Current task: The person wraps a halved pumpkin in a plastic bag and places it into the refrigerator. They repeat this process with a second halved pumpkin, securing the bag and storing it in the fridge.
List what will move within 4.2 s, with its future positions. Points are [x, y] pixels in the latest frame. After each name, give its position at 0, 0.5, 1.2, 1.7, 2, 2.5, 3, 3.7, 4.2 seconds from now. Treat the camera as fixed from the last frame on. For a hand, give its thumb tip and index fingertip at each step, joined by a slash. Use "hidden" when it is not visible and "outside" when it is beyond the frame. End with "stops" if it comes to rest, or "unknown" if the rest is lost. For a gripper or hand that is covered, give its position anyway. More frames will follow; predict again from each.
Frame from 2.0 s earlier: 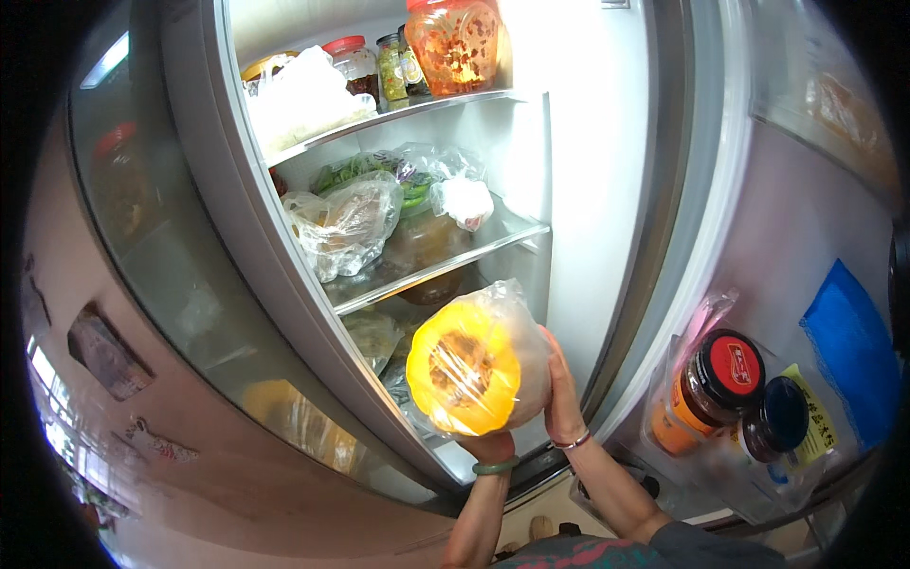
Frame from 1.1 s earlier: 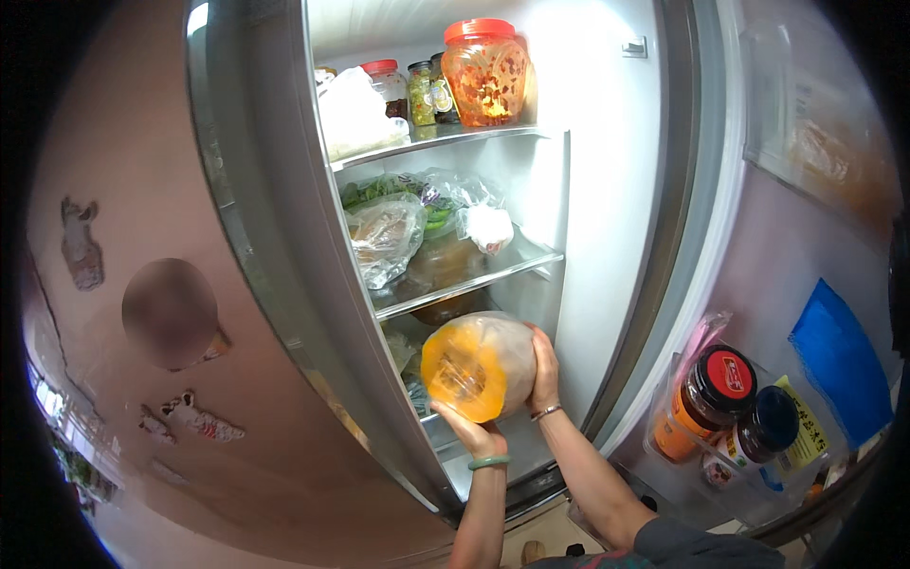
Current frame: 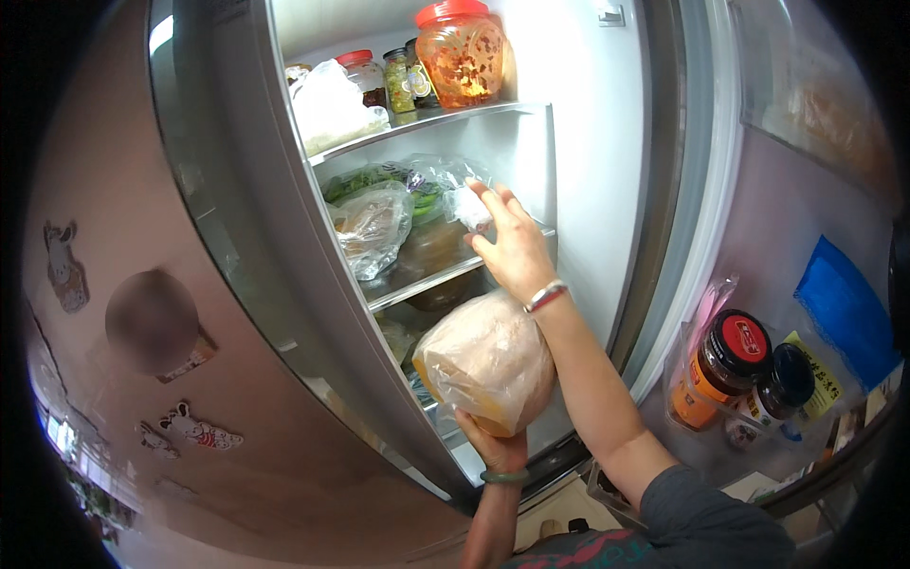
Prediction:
large plastic-wrapped pumpkin half: [485, 364] [491, 361] [493, 346] [496, 331] [494, 261] [469, 198] [428, 194] [431, 177] [439, 178]
small white bag of food: [471, 208] [480, 172] [395, 88] [385, 89] stops
right hand: [476, 235]/[474, 188] [490, 181]/[511, 147] [412, 110]/[420, 75] [510, 400]/[551, 298] [522, 293]/[561, 208] [498, 200]/[515, 161] [459, 197]/[488, 148] [445, 204]/[461, 148] [563, 340]/[542, 309]

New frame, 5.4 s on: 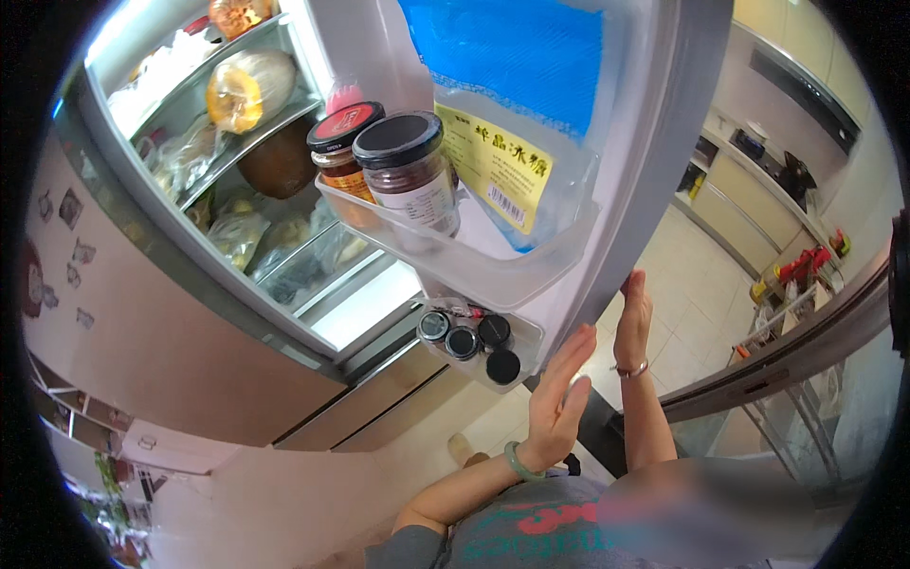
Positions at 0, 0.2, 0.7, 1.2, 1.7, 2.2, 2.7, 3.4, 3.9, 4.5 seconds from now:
refrigerator door with shelves: [526, 142] [482, 173] [311, 236] [279, 202] [259, 198] [259, 198] [259, 198] hidden hidden hidden
left hand: [586, 383]/[589, 339] [576, 421]/[560, 380] [419, 414]/[360, 399] [299, 347]/[259, 339] [278, 335]/[222, 344] [272, 337]/[230, 338] [520, 264]/[519, 255] [642, 198]/[644, 196] [669, 164]/[673, 169] [698, 142]/[703, 150]
right hand: [644, 274]/[617, 255] [628, 329]/[590, 304] [458, 355]/[449, 364] [411, 344]/[406, 365] [413, 347]/[397, 363] [407, 344]/[396, 363] [528, 256]/[503, 254] [656, 200]/[640, 192] [675, 171]/[664, 169] [732, 165]/[717, 160]

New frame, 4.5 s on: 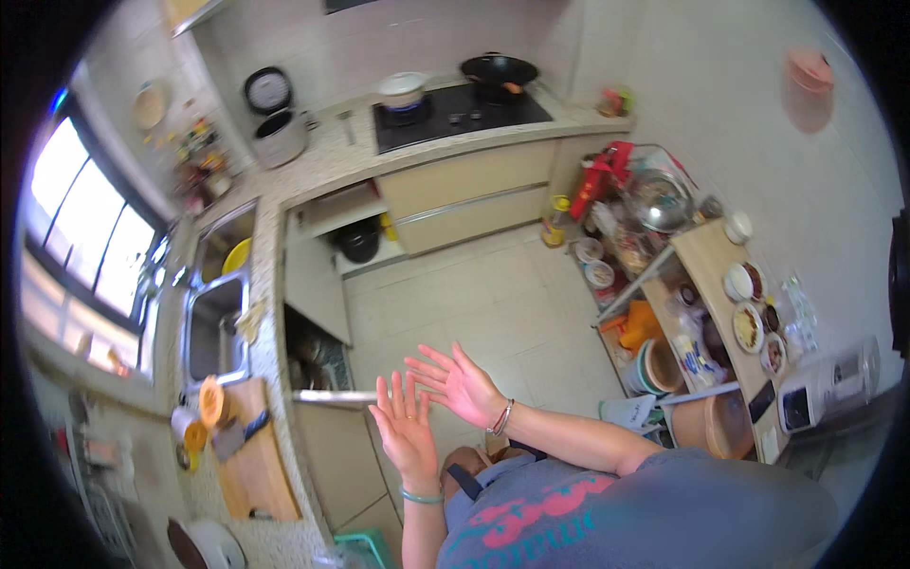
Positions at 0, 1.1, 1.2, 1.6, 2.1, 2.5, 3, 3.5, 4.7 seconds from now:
clear plastic bag: hidden hidden hidden [606, 134] [591, 175] [601, 169] [604, 173] [597, 163] [596, 175]
left hand: [371, 410]/[384, 379] [571, 160]/[578, 164] [577, 155]/[584, 160] [591, 145]/[593, 151] [589, 157]/[590, 164] [599, 176]/[593, 177] [595, 174]/[594, 175] [582, 162]/[584, 164] [590, 169]/[590, 179]
right hand: [458, 344]/[420, 351] [638, 180]/[624, 175] [646, 170]/[634, 165] [645, 138]/[638, 140] [594, 178]/[595, 180] [608, 178]/[610, 183] [629, 175]/[627, 176] [599, 189]/[597, 187] [596, 178]/[596, 183]

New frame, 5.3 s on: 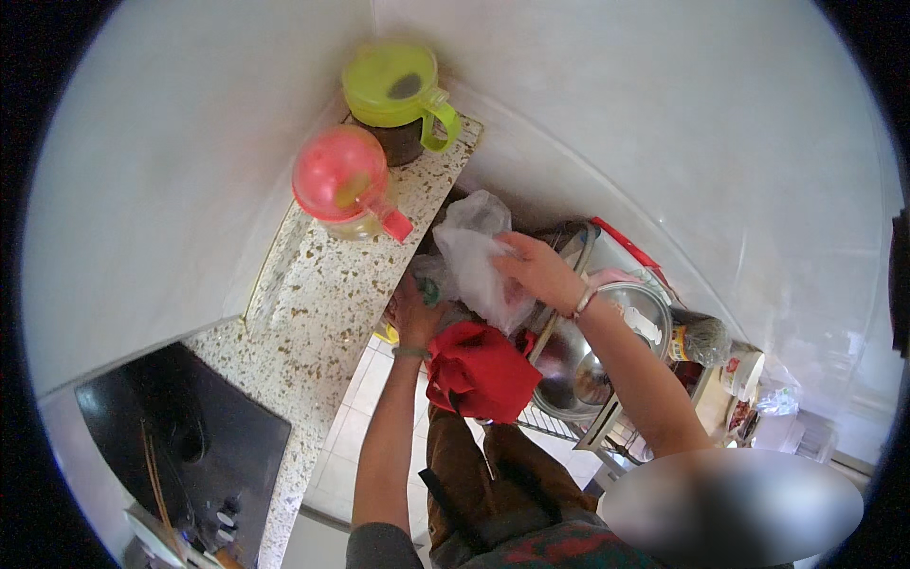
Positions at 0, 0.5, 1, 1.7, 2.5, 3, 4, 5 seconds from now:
clear plastic bag: [481, 263] [496, 454] outside outside outside outside outside outside
left hand: [442, 303]/[403, 265] [452, 432]/[449, 396] [371, 561]/[387, 552] outside outside outside outside outside
right hand: [496, 262]/[491, 250] [529, 482]/[524, 423] [429, 521]/[421, 513] outside outside outside outside outside

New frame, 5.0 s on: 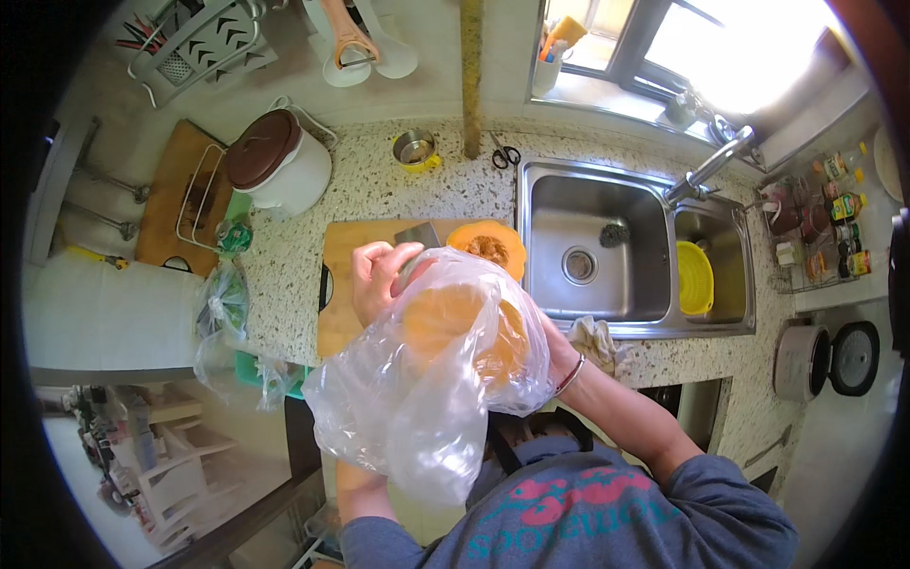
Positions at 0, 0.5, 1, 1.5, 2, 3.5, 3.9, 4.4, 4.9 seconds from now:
clear plastic bag: [434, 370] [450, 444] [432, 462] [450, 474] [486, 441] [573, 428] [584, 433] [559, 426] [543, 436]
pumpkin neck piece: [462, 330] [488, 399] [476, 461] [491, 461] [460, 474] [592, 404] [592, 416] [561, 422] [564, 431]
left hand: [434, 269]/[412, 246] [444, 391]/[462, 366] [450, 435]/[466, 409] [468, 448]/[485, 419] [462, 460]/[480, 428] [509, 467]/[508, 442] [500, 492]/[459, 438] [531, 450]/[540, 418] [507, 470]/[559, 417]
right hand: [513, 288]/[473, 289] [537, 389]/[496, 386] [534, 418]/[541, 449] [571, 447]/[571, 435] [578, 420]/[559, 413] [633, 413]/[586, 389] [628, 411]/[594, 387] [567, 464]/[594, 387] [573, 488]/[567, 474]

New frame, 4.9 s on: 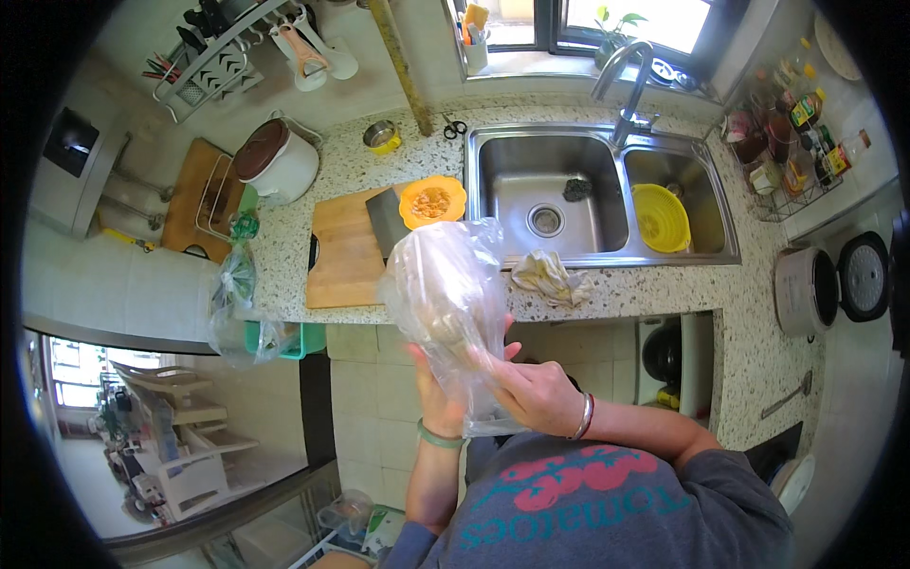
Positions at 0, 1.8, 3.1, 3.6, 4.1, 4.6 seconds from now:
clear plastic bag: [449, 313] [284, 408] [255, 268] [262, 256] [277, 271] [275, 275]
pumpkin neck piece: [445, 284] [259, 409] [235, 256] stops
left hand: [411, 340]/[472, 304] [272, 461]/[298, 449] [255, 276]/[252, 285] [261, 265]/[261, 263] [259, 269]/[261, 263] [269, 276]/[266, 268]
right hand: [502, 388]/[476, 353] [282, 412]/[291, 430] [244, 298]/[249, 290] [253, 266]/[259, 267] [278, 252]/[281, 249] [271, 266]/[277, 264]

